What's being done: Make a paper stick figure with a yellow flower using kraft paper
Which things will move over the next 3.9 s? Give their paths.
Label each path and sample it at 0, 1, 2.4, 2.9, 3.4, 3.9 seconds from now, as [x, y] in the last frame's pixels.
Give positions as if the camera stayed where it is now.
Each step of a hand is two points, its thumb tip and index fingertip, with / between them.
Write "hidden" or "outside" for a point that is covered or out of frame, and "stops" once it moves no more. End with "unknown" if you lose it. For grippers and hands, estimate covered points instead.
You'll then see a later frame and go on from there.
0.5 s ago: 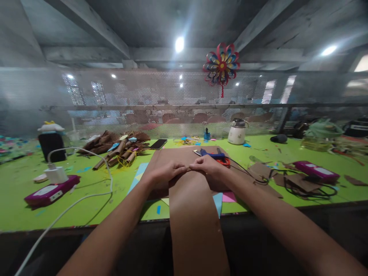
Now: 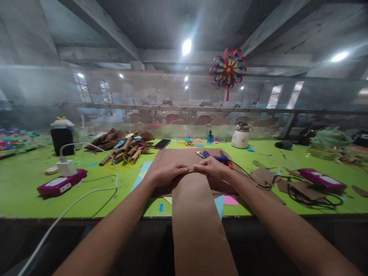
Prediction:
long brown kraft paper strip: [198, 221] [204, 219] [201, 220] [202, 208] [187, 192] [201, 226]
right hand: [194, 167]/[206, 173] [197, 169]/[204, 175] [200, 167]/[210, 172] [199, 172]/[193, 167] [192, 175]/[194, 179] [191, 175]/[193, 179]

